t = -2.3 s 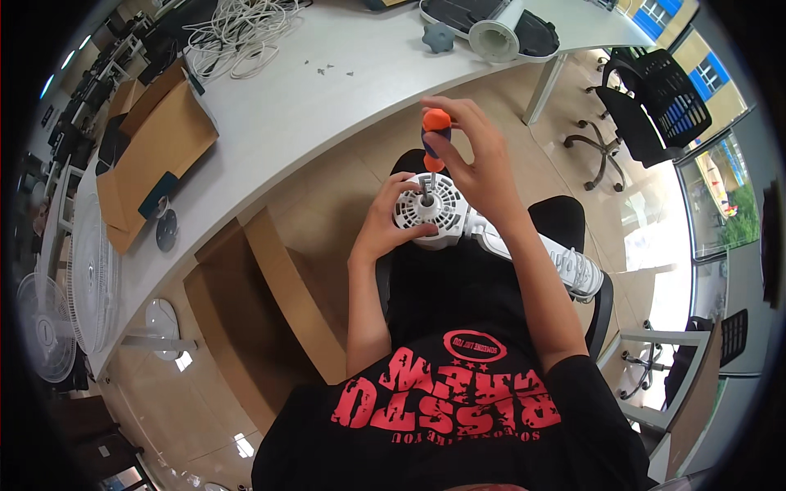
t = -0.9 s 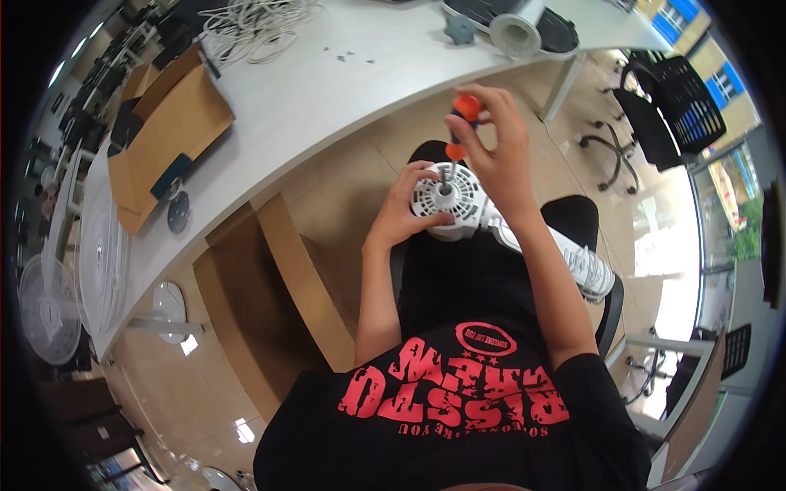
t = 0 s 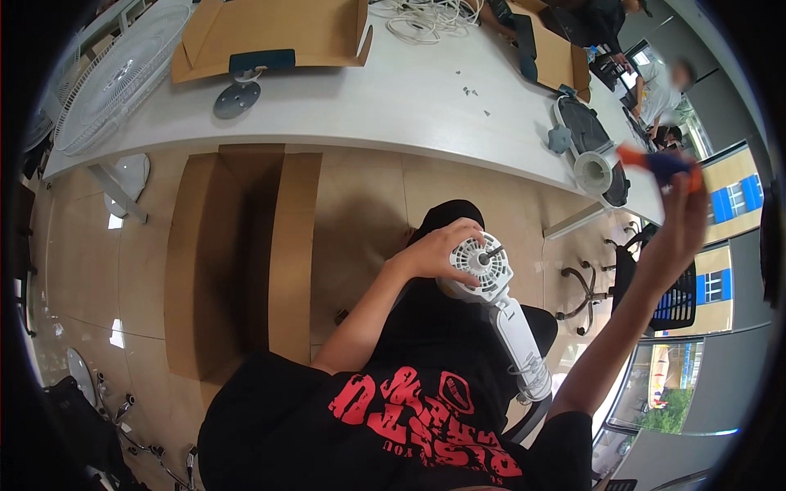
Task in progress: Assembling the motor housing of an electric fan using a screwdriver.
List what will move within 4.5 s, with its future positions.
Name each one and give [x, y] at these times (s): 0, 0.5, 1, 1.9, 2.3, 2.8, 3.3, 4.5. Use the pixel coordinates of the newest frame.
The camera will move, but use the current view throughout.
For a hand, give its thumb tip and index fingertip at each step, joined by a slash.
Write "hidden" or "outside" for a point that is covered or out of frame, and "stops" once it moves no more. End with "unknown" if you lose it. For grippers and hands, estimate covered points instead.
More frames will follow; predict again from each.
orange and blue screwdriver: [653, 164] [525, 76] [509, 74] [547, 216] [533, 233] [528, 230] [520, 228] [650, 253]
left hand: [473, 287]/[481, 244] [470, 289]/[480, 248] [469, 287]/[479, 246] [463, 294]/[479, 225] [459, 297]/[478, 229] [462, 297]/[479, 235] [463, 296]/[477, 232] [454, 263]/[460, 232]
right hand: [673, 175]/[681, 158] [536, 63]/[547, 67] [516, 60]/[529, 63] [578, 204]/[579, 188] [557, 222]/[561, 205] [548, 220]/[553, 204] [533, 224]/[541, 206] [653, 263]/[671, 258]

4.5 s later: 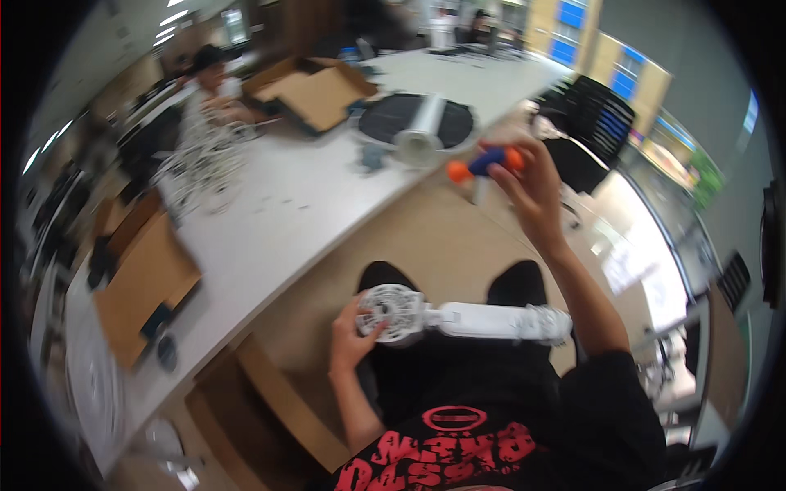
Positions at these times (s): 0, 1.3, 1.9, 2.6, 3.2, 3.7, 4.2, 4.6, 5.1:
orange and blue screwdriver: [476, 166] hidden hidden hidden hidden [560, 163] [408, 216] [417, 232] [425, 237]
white fan motor housing with neck: [413, 317] [409, 306] [472, 283] [452, 293] [450, 293] [440, 295] [429, 301] stops
left hand: [383, 324]/[367, 300] [375, 298]/[370, 278] [455, 279]/[443, 267] [430, 291]/[422, 262] [427, 292]/[416, 274] [418, 292]/[401, 277] [406, 301]/[390, 279] [406, 302]/[390, 287] [405, 302]/[388, 289]

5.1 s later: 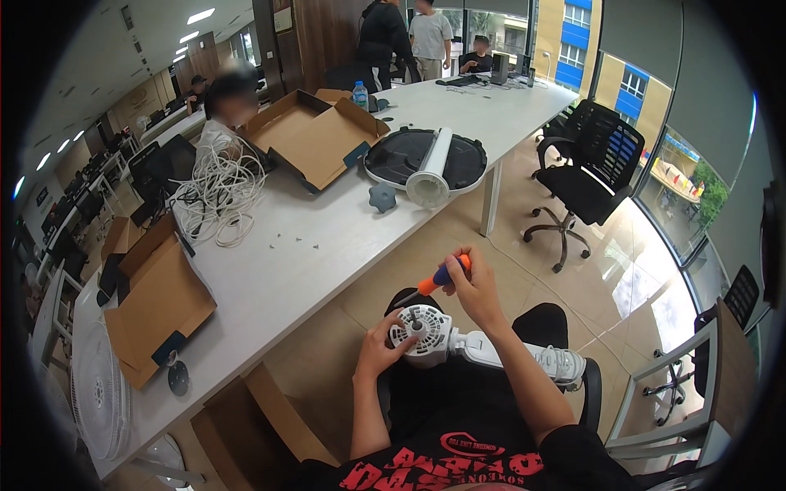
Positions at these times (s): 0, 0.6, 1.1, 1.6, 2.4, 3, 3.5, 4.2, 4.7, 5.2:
orange and blue screwdriver: [437, 280] [434, 288] [441, 289] [440, 288] [417, 291] [415, 288] [412, 286] [393, 292] [394, 291] [381, 301]
left hand: [416, 340]/[400, 326] [418, 339]/[402, 327] [420, 338]/[404, 326] [420, 339]/[400, 324] [421, 339]/[400, 327] [421, 339]/[405, 309] [422, 338]/[405, 310] [420, 338]/[403, 324] stops
right hand: [446, 258]/[449, 257] [441, 268]/[444, 266] [449, 265]/[450, 265] [446, 265]/[448, 265] [413, 270]/[419, 266] unknown

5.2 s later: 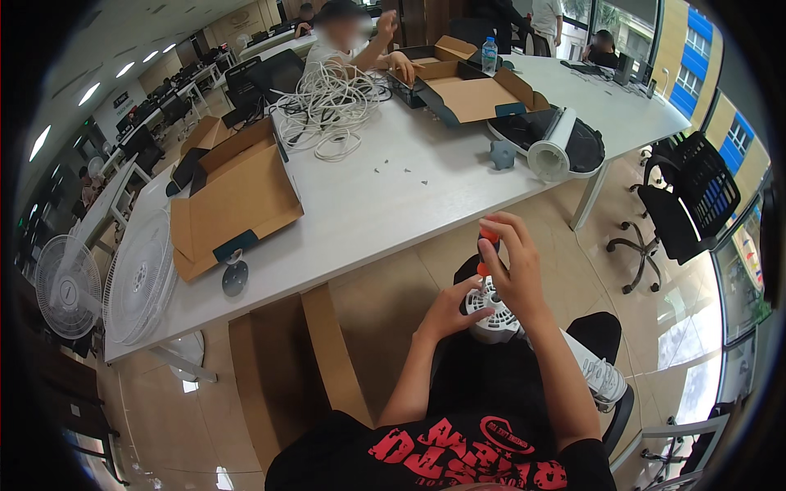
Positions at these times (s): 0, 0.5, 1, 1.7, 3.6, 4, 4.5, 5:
orange and blue screwdriver: [486, 255] [451, 275] [431, 298] [446, 290] [387, 347] [405, 325] [458, 285] [491, 263]
white fan motor housing with neck: [504, 319] [480, 329] [470, 340] [480, 331] [438, 363] [452, 351] [484, 331] [504, 320]
left hand: [492, 312]/[483, 287] [468, 323]/[455, 297] [456, 331]/[440, 308] [464, 328]/[450, 299] [419, 357]/[399, 338] [432, 343]/[415, 322] [471, 320]/[460, 297] [493, 310]/[487, 283]
right hand: [482, 241]/[484, 223] [442, 265]/[445, 249] [423, 284]/[421, 266] [446, 276]/[442, 258] [374, 338]/[369, 327] [394, 315]/[391, 299] [460, 275]/[455, 259] [488, 257]/[488, 240]

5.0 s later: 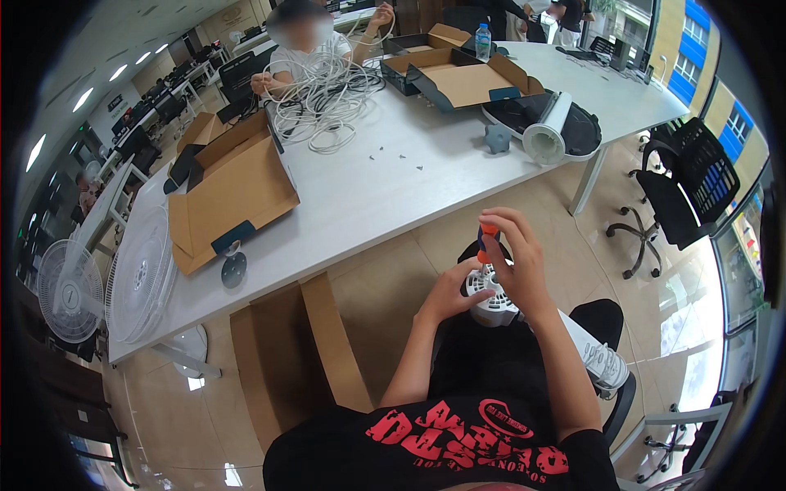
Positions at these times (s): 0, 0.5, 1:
orange and blue screwdriver: [486, 245] [482, 250] [453, 270]
white fan motor housing with neck: [502, 304] [501, 306] [481, 317]
left hand: [491, 294]/[485, 267] [490, 296]/[481, 267] [464, 308]/[451, 285]
right hand: [483, 239]/[483, 223] [481, 244]/[479, 228] [446, 263]/[445, 242]

